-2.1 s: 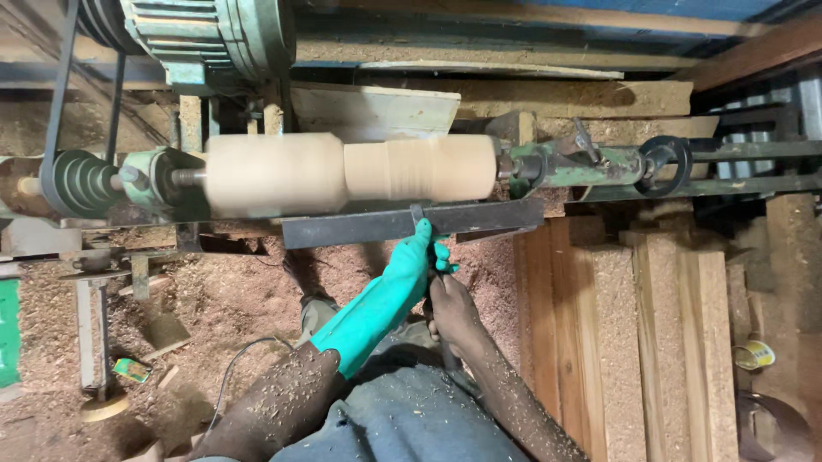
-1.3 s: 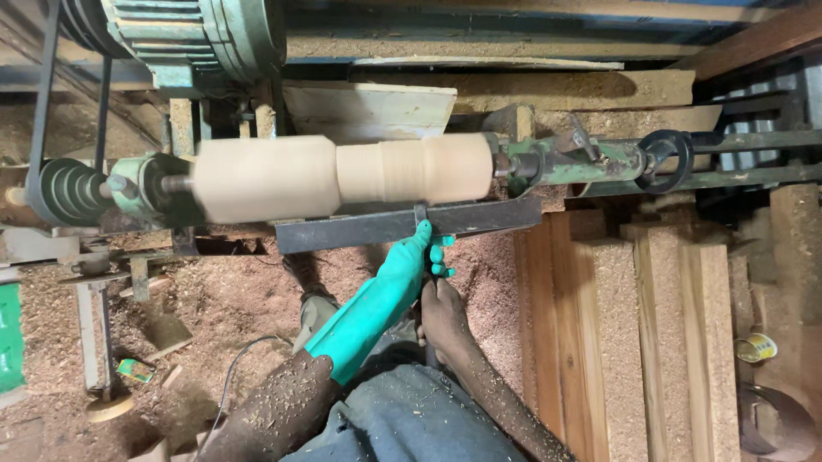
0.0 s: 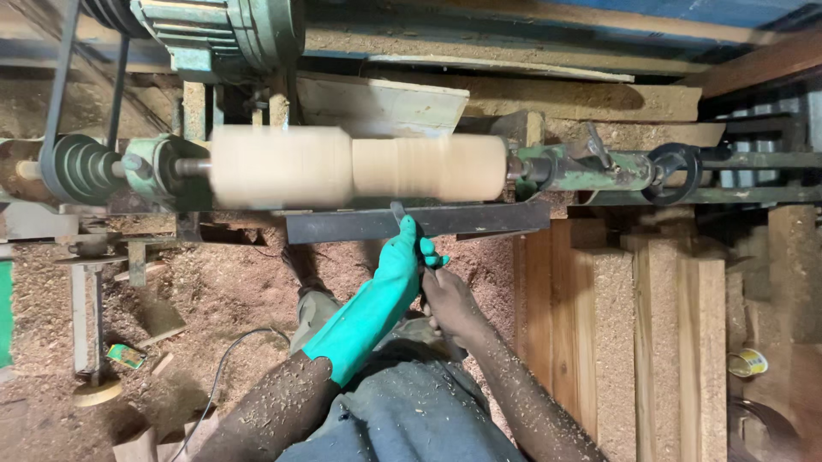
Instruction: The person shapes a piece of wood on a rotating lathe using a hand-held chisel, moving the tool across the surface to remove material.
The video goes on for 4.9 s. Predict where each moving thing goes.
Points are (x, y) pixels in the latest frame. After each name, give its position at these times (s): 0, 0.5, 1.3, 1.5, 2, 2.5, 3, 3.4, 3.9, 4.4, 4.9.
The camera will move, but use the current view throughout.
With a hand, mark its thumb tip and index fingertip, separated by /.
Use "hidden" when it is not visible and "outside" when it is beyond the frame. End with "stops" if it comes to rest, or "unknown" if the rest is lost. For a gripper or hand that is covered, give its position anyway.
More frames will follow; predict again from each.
left hand: (407, 219)/(421, 240) (434, 222)/(444, 244) (449, 224)/(467, 243) (449, 222)/(468, 243) (445, 220)/(465, 241) (438, 220)/(458, 240) (428, 221)/(442, 238) (421, 220)/(439, 243) (412, 217)/(432, 239) (411, 215)/(432, 234) (438, 228)/(456, 244)
right hand: (426, 273)/(418, 281) (441, 277)/(431, 292) (444, 284)/(436, 287) (446, 282)/(436, 287) (446, 274)/(434, 285) (442, 277)/(433, 288) (435, 276)/(426, 292) (429, 272)/(423, 292) (426, 271)/(423, 287) (433, 265)/(430, 282) (440, 278)/(427, 289)

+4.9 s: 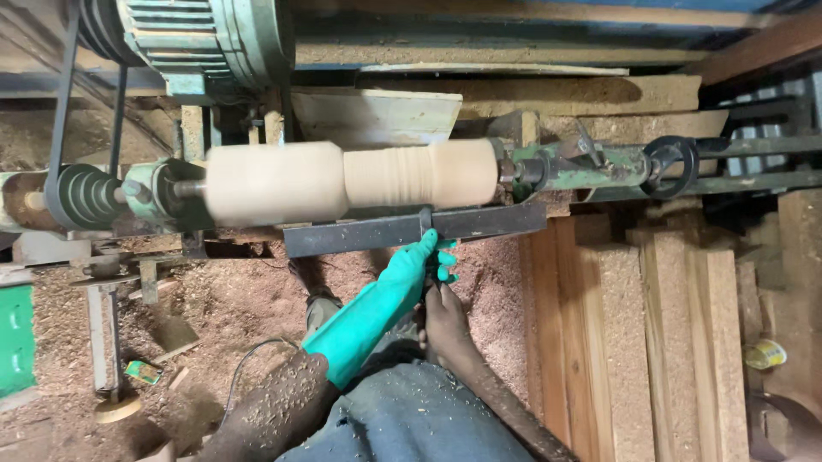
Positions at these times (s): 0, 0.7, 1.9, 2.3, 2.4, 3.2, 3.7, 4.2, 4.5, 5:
metal chisel with dark handle: (429, 285) (430, 288) (426, 286) (431, 288) (435, 286) (416, 288) (424, 284) (419, 285) (409, 292) (406, 283)
left hand: (427, 234)/(446, 248) (427, 228)/(448, 246) (419, 227)/(443, 245) (418, 226)/(434, 247) (415, 227)/(433, 249) (409, 230)/(431, 249) (401, 227)/(420, 243) (394, 232)/(419, 248) (395, 230)/(415, 249) (422, 228)/(440, 253)
right hand: (430, 285)/(418, 296) (431, 281)/(421, 296) (426, 280)/(418, 295) (429, 277)/(423, 297) (430, 277)/(425, 295) (414, 279)/(406, 299) (417, 273)/(416, 293) (411, 275)/(410, 298) (404, 279)/(397, 300) (408, 282)/(395, 292)

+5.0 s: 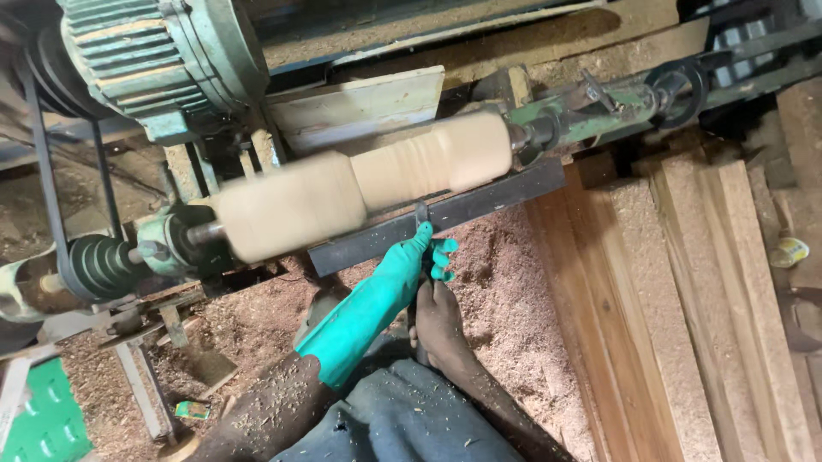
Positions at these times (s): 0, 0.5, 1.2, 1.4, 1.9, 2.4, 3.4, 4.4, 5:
metal chisel with dark handle: (423, 282) (433, 282) (415, 299) (422, 287) (423, 295) (414, 298) (428, 292) (421, 297) (444, 286)
left hand: (425, 225)/(448, 245) (399, 228)/(422, 242) (394, 233)/(417, 244) (394, 231)/(415, 240) (401, 231)/(423, 244) (401, 232)/(425, 250) (404, 233)/(427, 248) (402, 232)/(430, 246) (427, 229)/(449, 239)
right hand: (424, 282)/(413, 294) (425, 274)/(426, 298) (405, 290)/(404, 310) (415, 282)/(413, 307) (420, 284)/(415, 302) (410, 287)/(403, 305) (424, 281)/(419, 299) (413, 287)/(408, 302) (443, 282)/(432, 292)

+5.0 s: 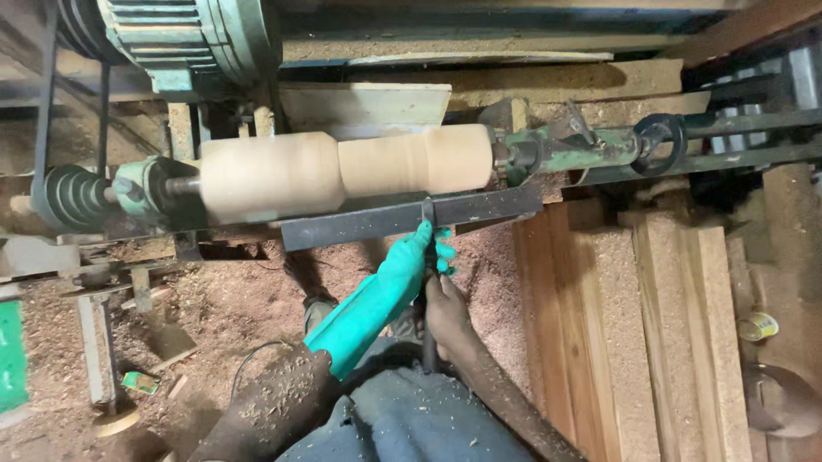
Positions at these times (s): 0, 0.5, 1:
metal chisel with dark handle: (429, 282) (429, 280) (467, 266)
left hand: (421, 224)/(441, 237) (419, 218)/(438, 236) (431, 213)/(459, 229)
right hand: (429, 276)/(416, 286) (431, 273)/(419, 280) (461, 251)/(466, 273)

